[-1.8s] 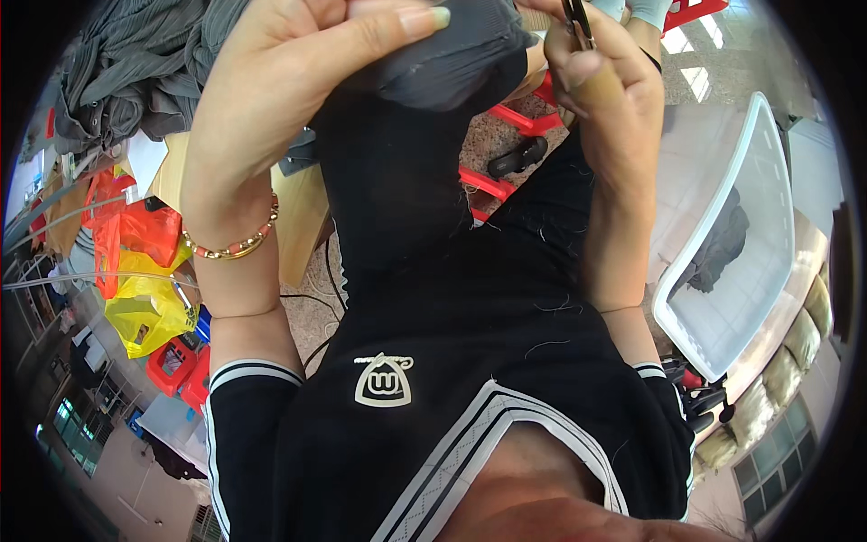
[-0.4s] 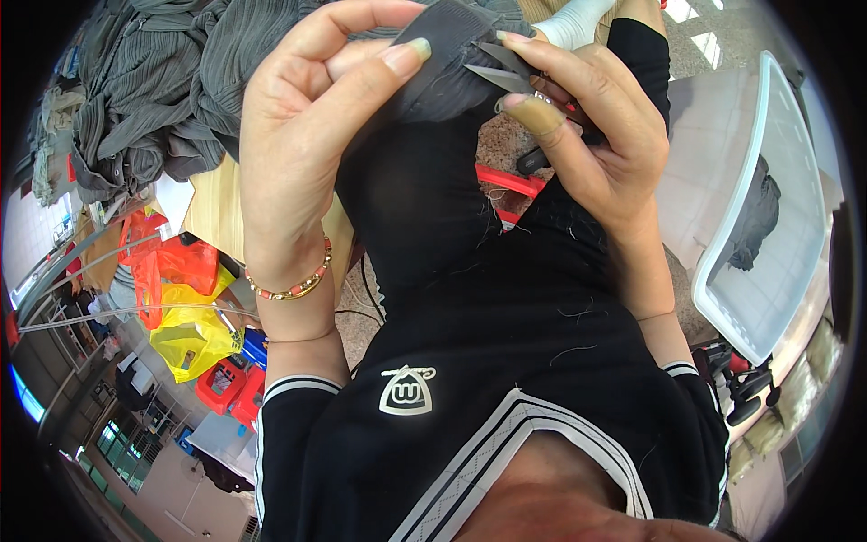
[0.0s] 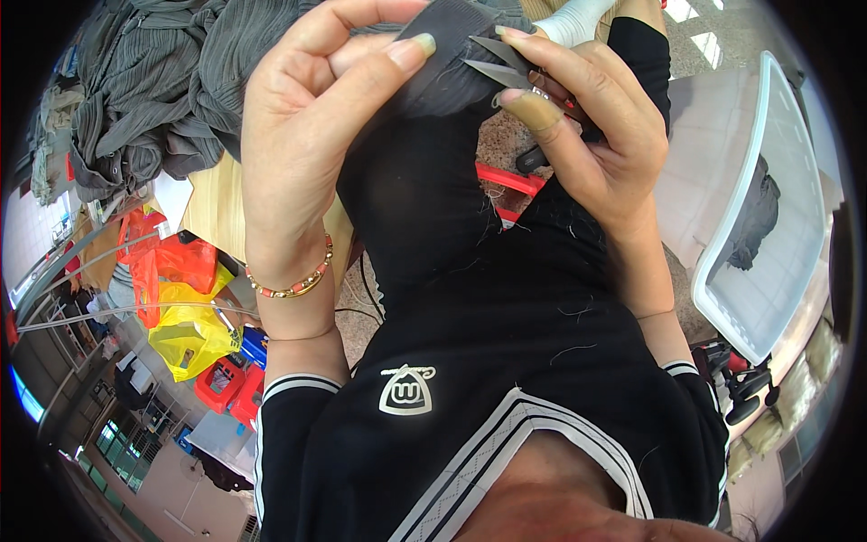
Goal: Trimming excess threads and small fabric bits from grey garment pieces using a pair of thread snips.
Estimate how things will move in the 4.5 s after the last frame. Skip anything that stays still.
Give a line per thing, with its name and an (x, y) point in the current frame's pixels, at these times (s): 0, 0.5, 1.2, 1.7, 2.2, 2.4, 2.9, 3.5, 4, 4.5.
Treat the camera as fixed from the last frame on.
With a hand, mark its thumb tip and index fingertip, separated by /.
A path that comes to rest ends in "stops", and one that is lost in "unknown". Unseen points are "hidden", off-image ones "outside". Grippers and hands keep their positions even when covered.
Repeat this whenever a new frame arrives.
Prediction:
grey pleated garment: (436, 75) (443, 76) (447, 74) (434, 77) (427, 81) (426, 79) (431, 86) (431, 83) (431, 84) (417, 93)
thread snips: (523, 76) (517, 71) (523, 38) (544, 46) (510, 82) (509, 84) (517, 55) (550, 36) (524, 82) (519, 83)
left hand: (378, 50)/(394, 5) (388, 56)/(397, 11) (391, 41)/outside (374, 60)/(389, 8) (369, 53)/(381, 1) (385, 50)/(392, 2) (411, 38)/outside (361, 70)/(381, 19) (408, 50)/(408, 13) (345, 84)/(362, 1)
right hand: (497, 105)/(504, 37) (499, 102)/(503, 39) (506, 66)/(494, 32) (497, 60)/(508, 16) (479, 121)/(490, 54) (481, 122)/(491, 56) (471, 82)/(469, 33) (514, 55)/(521, 1) (496, 108)/(509, 40) (490, 106)/(500, 39)

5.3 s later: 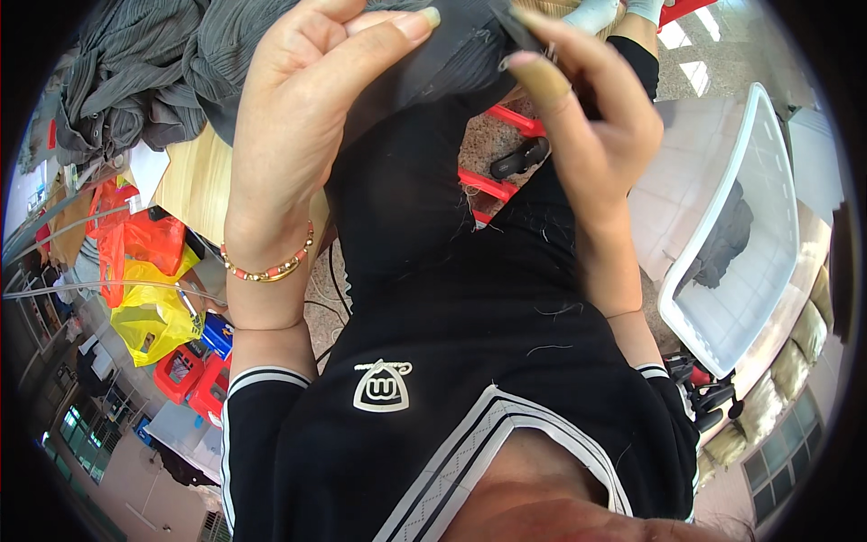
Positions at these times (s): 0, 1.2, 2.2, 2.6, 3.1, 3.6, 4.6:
grey pleated garment: (440, 60) (425, 70) (428, 74) (421, 75) (497, 169) (538, 144) (497, 124)
thread snips: (528, 41) (510, 81) (510, 79) (512, 80) (588, 77) (663, 116) (576, 143)
left hand: (371, 36)/outside (406, 35)/outside (419, 39)/outside (414, 29)/outside (484, 114)/(543, 40) (478, 150)/(515, 88) (498, 97)/(507, 46)
right hand: (501, 65)/(512, 15) (482, 111)/(493, 52) (494, 106)/(489, 61) (495, 105)/(489, 60) (563, 98)/(554, 32) (611, 92)/(601, 92) (548, 153)/(585, 121)

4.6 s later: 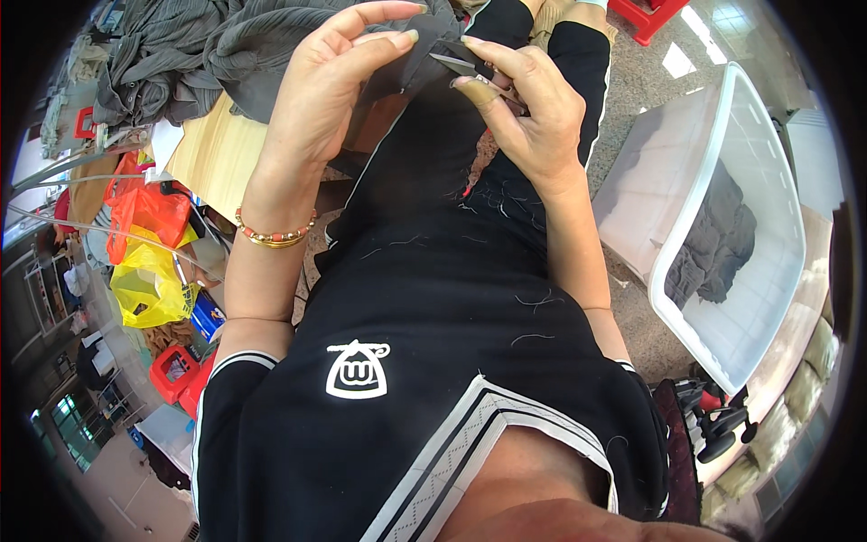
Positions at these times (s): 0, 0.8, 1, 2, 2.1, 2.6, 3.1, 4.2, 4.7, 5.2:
grey pleated garment: (406, 65) (427, 49) (431, 45) (434, 52) (433, 54) (426, 58) (425, 56) (424, 64) (426, 64) (414, 53)
thread snips: (474, 68) (490, 49) (493, 48) (489, 27) (501, 31) (493, 31) (478, 61) (477, 69) (479, 71) (469, 68)
left hand: (395, 39)/(411, 11) (421, 22)/outside (427, 19)/outside (431, 18)/(449, 4) (416, 27)/(441, 4) (404, 41)/(417, 20) (407, 38)/(420, 15) (408, 44)/(426, 22) (419, 41)/(443, 18) (398, 42)/(421, 12)
right hand: (457, 85)/(469, 43) (469, 66)/(488, 26) (470, 64)/(489, 25) (467, 29)/(466, 34) (466, 24)/(470, 35) (469, 41)/(475, 25) (462, 78)/(466, 44) (465, 85)/(462, 49) stops

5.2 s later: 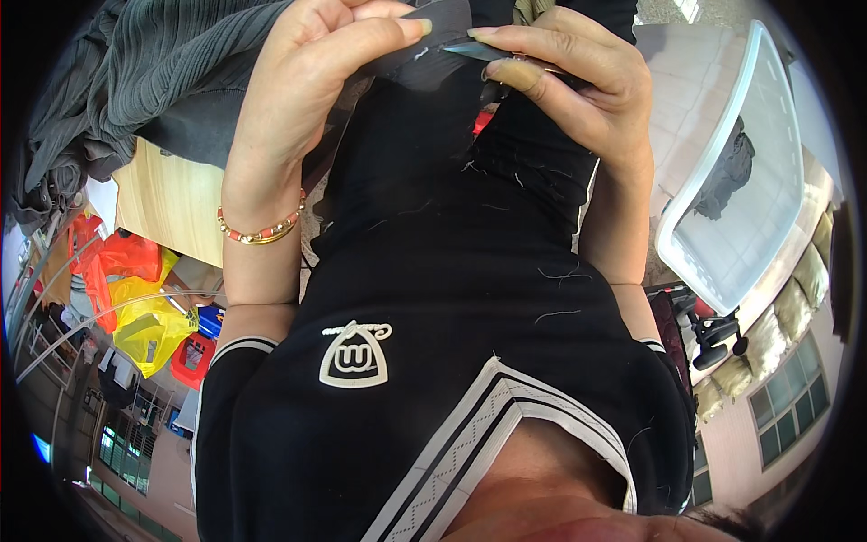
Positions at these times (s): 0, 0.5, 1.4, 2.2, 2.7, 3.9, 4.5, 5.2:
grey pleated garment: (420, 57) (415, 44) (404, 44) (420, 29) (403, 17) (382, 29) (370, 11) (338, 33)
thread snips: (499, 54) (507, 46) (497, 37) outside hidden (460, 14) outside (420, 15)
left hand: (384, 33)/outside (410, 1)/outside outside outside (346, 25)/outside (334, 12)/outside (326, 21)/outside (301, 26)/outside
right hand: (495, 73)/(482, 29) (489, 71)/(483, 13) (477, 59)/(473, 3) (459, 15)/outside outside (442, 40)/outside outside (401, 47)/outside

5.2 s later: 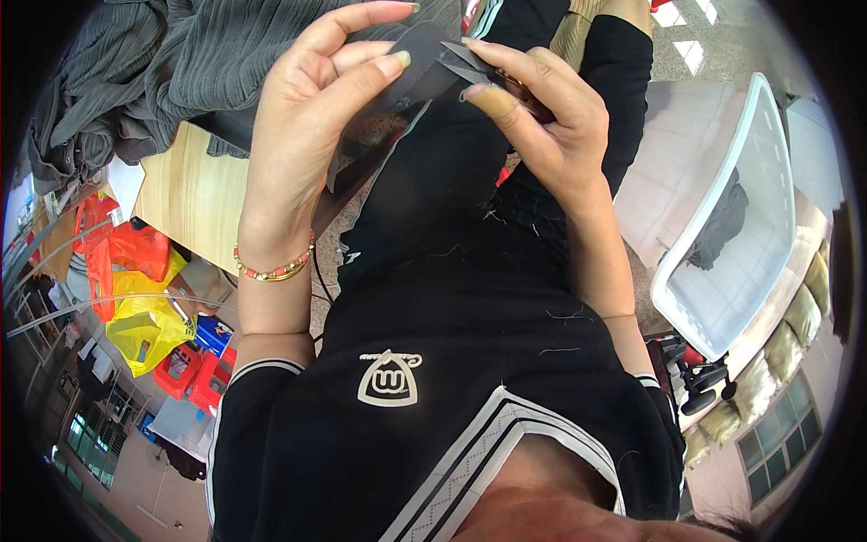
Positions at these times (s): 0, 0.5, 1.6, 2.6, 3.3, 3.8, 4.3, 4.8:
grey pleated garment: (413, 75) (416, 73) (380, 78) (378, 82) (393, 52) (350, 66) (339, 75) (324, 100)
thread snips: (488, 75) (487, 69) (490, 45) (460, 82) (446, 38) (451, 31) (456, 24) (402, 89)
left hand: (386, 61)/(394, 10) (383, 62)/(394, 12) (351, 46)/outside (364, 46)/(372, 15) (392, 61)/(392, 9) (312, 96)/(322, 76) (286, 87)/(311, 67) (284, 83)/(310, 65)
right hand: (466, 99)/(470, 46) (467, 87)/(468, 46) (470, 73)/(476, 24) (441, 106)/(443, 57) (422, 68)/(418, 49) (401, 21)/(407, 26) (407, 35)/(406, 27) (392, 112)/(386, 66)

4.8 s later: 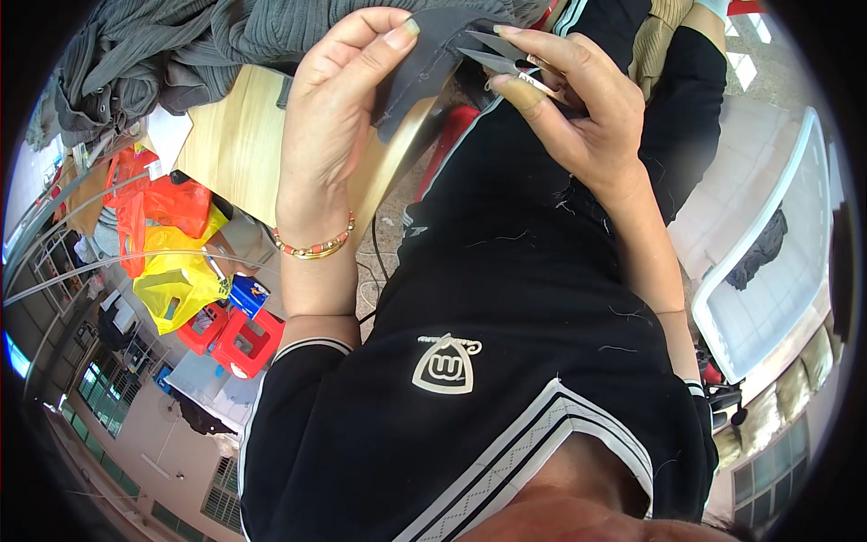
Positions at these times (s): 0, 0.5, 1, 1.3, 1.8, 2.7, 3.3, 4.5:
thread snips: (515, 65) (501, 63) (505, 46) (509, 42) (518, 34) (501, 56) (510, 45) hidden
left hand: (384, 35)/(414, 21) (390, 33)/(418, 18) (398, 30)/(418, 17) (398, 31)/(419, 17) (400, 34)/(415, 20) (403, 33)/(418, 14) (395, 32)/(408, 15) (412, 27)/(416, 13)
right hand: (498, 87)/(503, 38) (485, 89)/(489, 38) (476, 75)/(493, 23) (483, 70)/(500, 19) (493, 58)/(502, 13) (486, 85)/(492, 32) (500, 68)/(498, 27) unknown

